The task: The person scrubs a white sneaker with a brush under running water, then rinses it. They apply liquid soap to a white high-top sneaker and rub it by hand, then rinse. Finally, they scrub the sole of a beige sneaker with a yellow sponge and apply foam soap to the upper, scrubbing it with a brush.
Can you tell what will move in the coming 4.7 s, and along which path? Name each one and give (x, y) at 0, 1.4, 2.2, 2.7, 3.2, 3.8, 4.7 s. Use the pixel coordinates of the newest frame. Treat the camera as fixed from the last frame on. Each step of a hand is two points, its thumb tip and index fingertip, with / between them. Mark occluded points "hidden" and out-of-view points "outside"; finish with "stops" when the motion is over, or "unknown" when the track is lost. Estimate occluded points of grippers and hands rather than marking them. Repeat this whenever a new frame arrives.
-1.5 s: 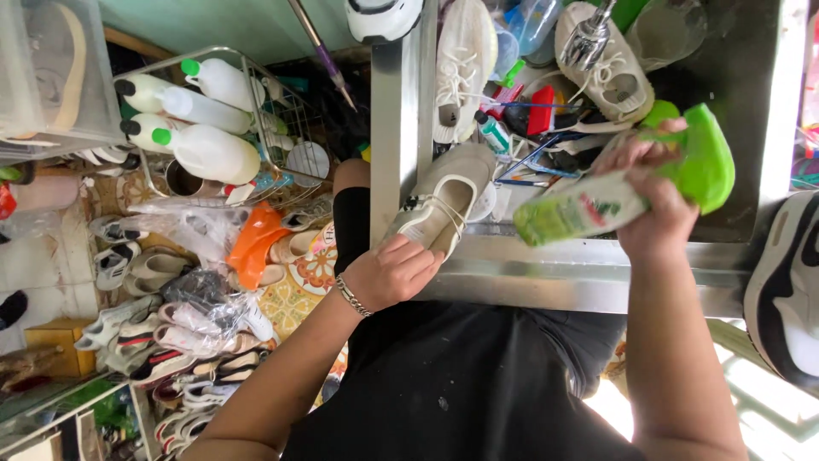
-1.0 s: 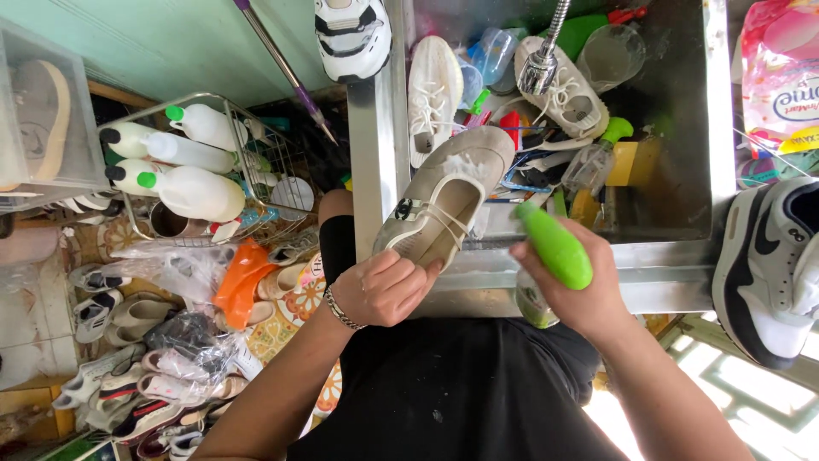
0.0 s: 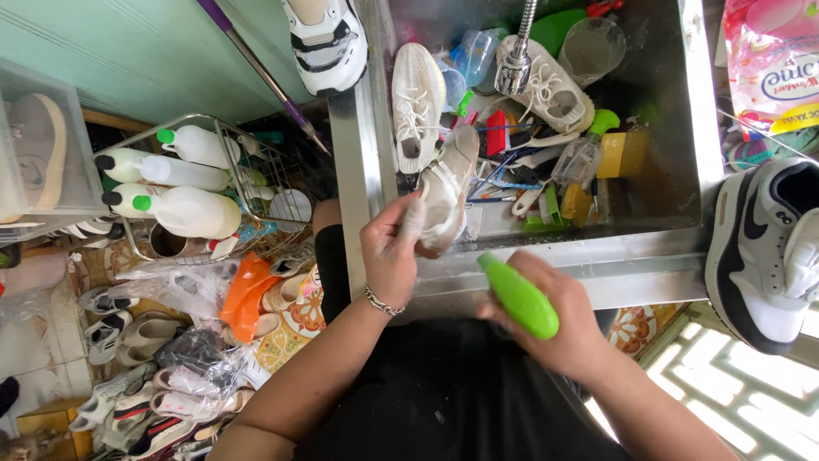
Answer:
beige strapped sneaker: (444, 192) (383, 252) (429, 250) (456, 237) (462, 242) stops
green and white spray bottle: (516, 301) (499, 159) stops
yellow and green sponge: (576, 202) (573, 217) (498, 232) (494, 222) (507, 210) (510, 203) (523, 205)
left hand: (427, 208)/(424, 192) (400, 281)/(371, 278) (461, 280)/(452, 234) (496, 277)/(504, 226) (498, 302)/(505, 239) (508, 310)/(512, 238) (502, 309)/(511, 238)
right hand: (476, 316)/(494, 287) (554, 208)/(572, 203) (480, 251)/(511, 196) (501, 227)/(501, 202) (505, 215)/(497, 202) (514, 212)/(501, 205) (525, 214)/(512, 203)

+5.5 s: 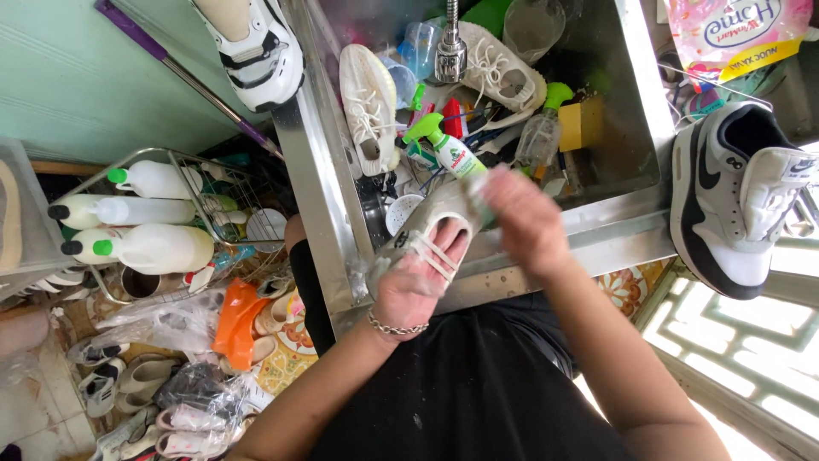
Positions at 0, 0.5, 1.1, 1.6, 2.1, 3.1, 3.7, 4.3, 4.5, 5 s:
beige strapped sneaker: (429, 237) (427, 237) (420, 238) (443, 228) (444, 245) (435, 237) (434, 235) (428, 232) (433, 230) (440, 224)
yellow and green sponge: (484, 190) (452, 224) (492, 191) (488, 202) (474, 201) (448, 218) (459, 201) (436, 232) (460, 192) (425, 251)
left hand: (445, 295)/(448, 207) (426, 254)/(444, 219) (411, 259)/(423, 224) (387, 234)/(435, 211) (386, 212)/(450, 213) (373, 194)/(441, 206) (368, 200)/(433, 209) (370, 191)/(435, 206) (370, 194)/(434, 206) (370, 202)/(435, 207)
right hand: (487, 202)/(474, 194) (462, 230)/(445, 217) (502, 203)/(489, 183) (489, 218)/(472, 205) (478, 217)/(458, 205) (454, 233)/(440, 225) (464, 221)/(449, 215) (449, 243)/(439, 239) (461, 225)/(451, 220) (448, 258)/(428, 251)

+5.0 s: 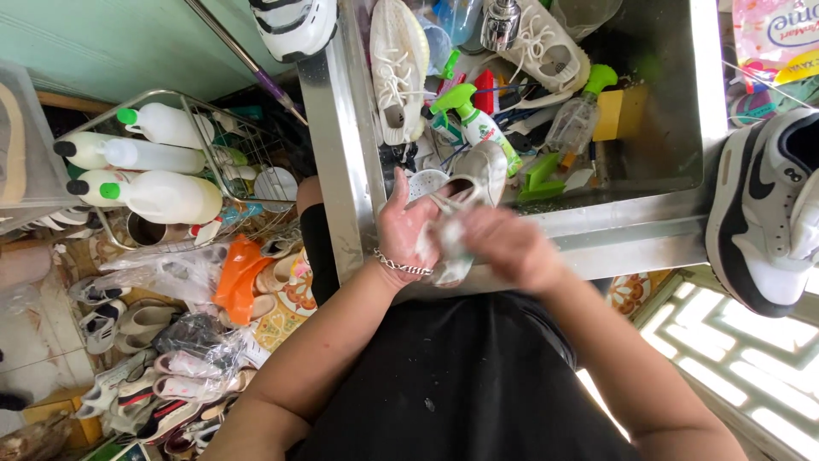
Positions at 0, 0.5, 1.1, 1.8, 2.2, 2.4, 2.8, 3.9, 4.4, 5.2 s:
beige strapped sneaker: (467, 205) (465, 206) (453, 204) (457, 198) (461, 200) (472, 203) (485, 208) (480, 224) (482, 212) (469, 239)
yellow and green sponge: (452, 232) (474, 206) (484, 216) (464, 238) (514, 202) (532, 187) (507, 210) (528, 190) (523, 181) (518, 195)
left hand: (398, 173)/(462, 186) (452, 271)/(442, 203) (471, 266)/(433, 171) (467, 258)/(435, 161) (475, 241)/(437, 149) (491, 232)/(455, 154) (494, 220)/(430, 126) (478, 223)/(435, 142) (514, 247)/(493, 185) (461, 229)/(468, 177)
right hand: (475, 242)/(455, 232) (479, 212)/(472, 204) (486, 235)/(475, 223) (475, 257)/(463, 245) (498, 225)/(492, 218) (545, 208)/(539, 189) (513, 216)/(496, 221) (535, 218)/(520, 195) (531, 199)/(533, 180) (514, 215)/(503, 207)

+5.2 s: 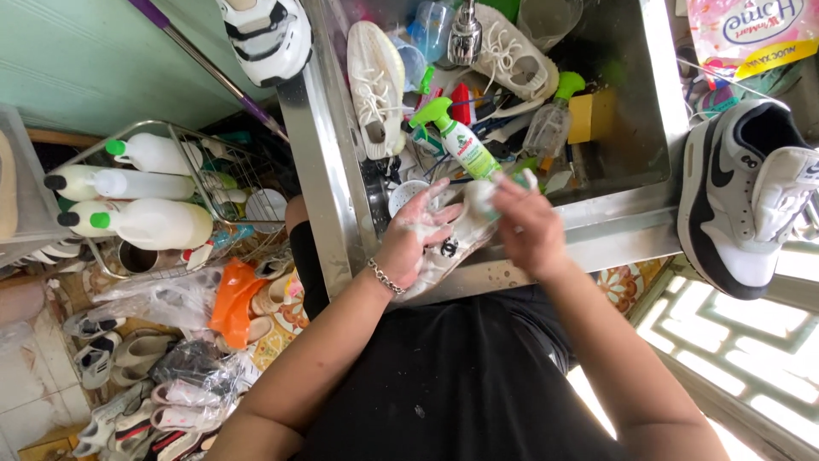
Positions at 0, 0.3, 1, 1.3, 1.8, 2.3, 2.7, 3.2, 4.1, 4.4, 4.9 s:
beige strapped sneaker: (450, 241) (446, 242) (431, 226) (438, 203) (471, 182) (426, 195) (435, 186) (440, 191) (404, 210) (401, 212) (392, 211)
yellow and green sponge: (493, 195) (484, 194) (513, 189) (500, 199) (479, 217) (502, 185) (439, 207) (422, 228) (461, 178) stops
white scrubbing brush: (514, 113) (514, 113) (514, 113) (514, 113) (514, 113) (514, 113) (514, 113) (514, 113) (514, 113) (512, 100) (486, 113)
left hand: (442, 231)/(446, 181) (437, 228)/(449, 179) (456, 256)/(468, 264) (440, 269)/(422, 276) (442, 250)/(435, 209) (351, 211)/(412, 186) (346, 208)/(421, 182) (359, 200)/(427, 180) (381, 219)/(400, 193) (369, 227)/(392, 205) (330, 211)/(394, 192)
right hand: (491, 213)/(480, 207) (486, 221)/(473, 211) (513, 197)/(520, 165) (447, 222)/(447, 178) (472, 201)/(502, 164) (495, 197)/(507, 170) (435, 224)/(425, 219) (434, 243)/(419, 229) (503, 131)/(517, 135) (506, 121)/(494, 104) (481, 143)/(486, 116)

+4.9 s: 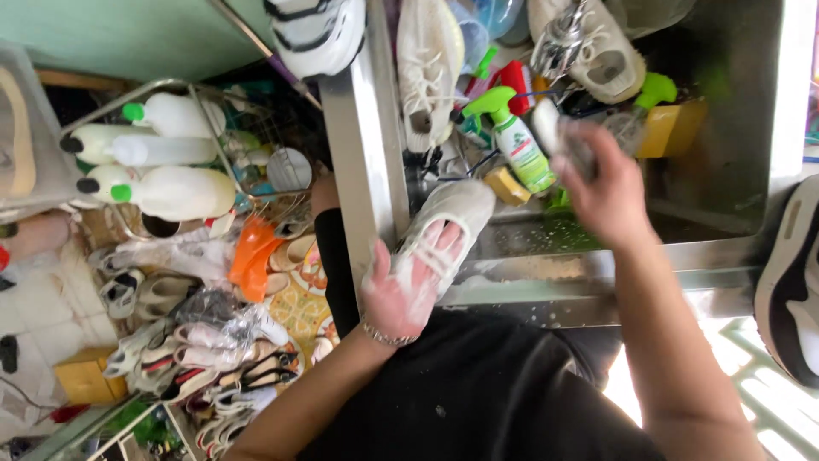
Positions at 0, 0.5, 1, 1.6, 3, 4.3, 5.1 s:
beige strapped sneaker: (439, 243) (470, 239) (467, 241) (467, 242) (464, 239) (456, 204) (475, 145)
white scrubbing brush: (563, 141) (488, 270) (549, 225) (532, 213) (533, 232) (523, 210) (509, 242)
left hand: (371, 239)/(442, 218) (376, 233)/(466, 213) (383, 227)/(462, 207) (410, 230)/(475, 211) (438, 259)/(466, 246) (411, 196)/(465, 200) (440, 179)/(432, 148)
right hand: (549, 171)/(561, 141) (481, 276)/(486, 264) (525, 239)/(537, 234) (530, 223)/(541, 217) (528, 236)/(538, 226) (508, 224)/(510, 193) (516, 251)/(520, 237)

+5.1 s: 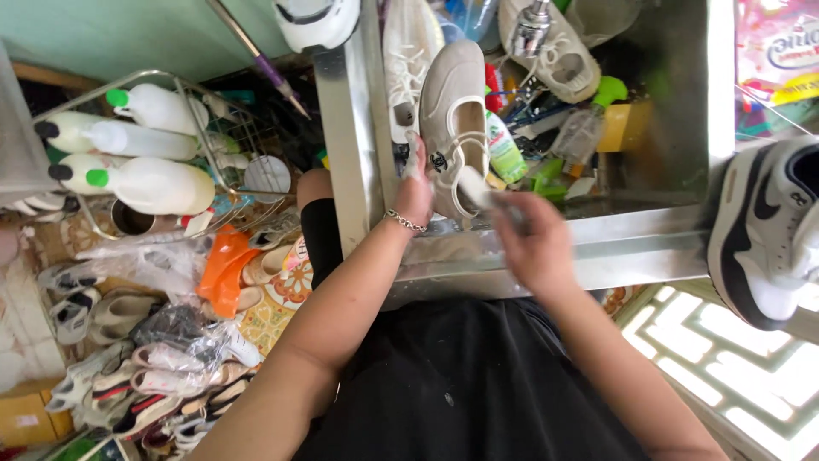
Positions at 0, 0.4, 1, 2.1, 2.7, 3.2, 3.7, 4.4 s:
beige strapped sneaker: (454, 132) (455, 138) (475, 159) (446, 129) (481, 154) (470, 159) (465, 135) (477, 153)
white scrubbing brush: (490, 200) (482, 217) (510, 217) (477, 207) (520, 157) (509, 151) (481, 185) (509, 181)
left hand: (422, 163)/(415, 136) (431, 162)/(428, 142) (441, 168)/(443, 142) (420, 134)/(443, 143) (445, 155)/(449, 141) (433, 159)/(442, 146) (422, 152)/(441, 146) (438, 157)/(445, 130)
right hand: (497, 212)/(500, 198) (478, 217)/(485, 216) (498, 209)/(506, 211) (476, 202)/(474, 204) (498, 155)/(503, 159) (494, 154)/(499, 150) (469, 181)/(474, 177) (502, 183)/(509, 182)

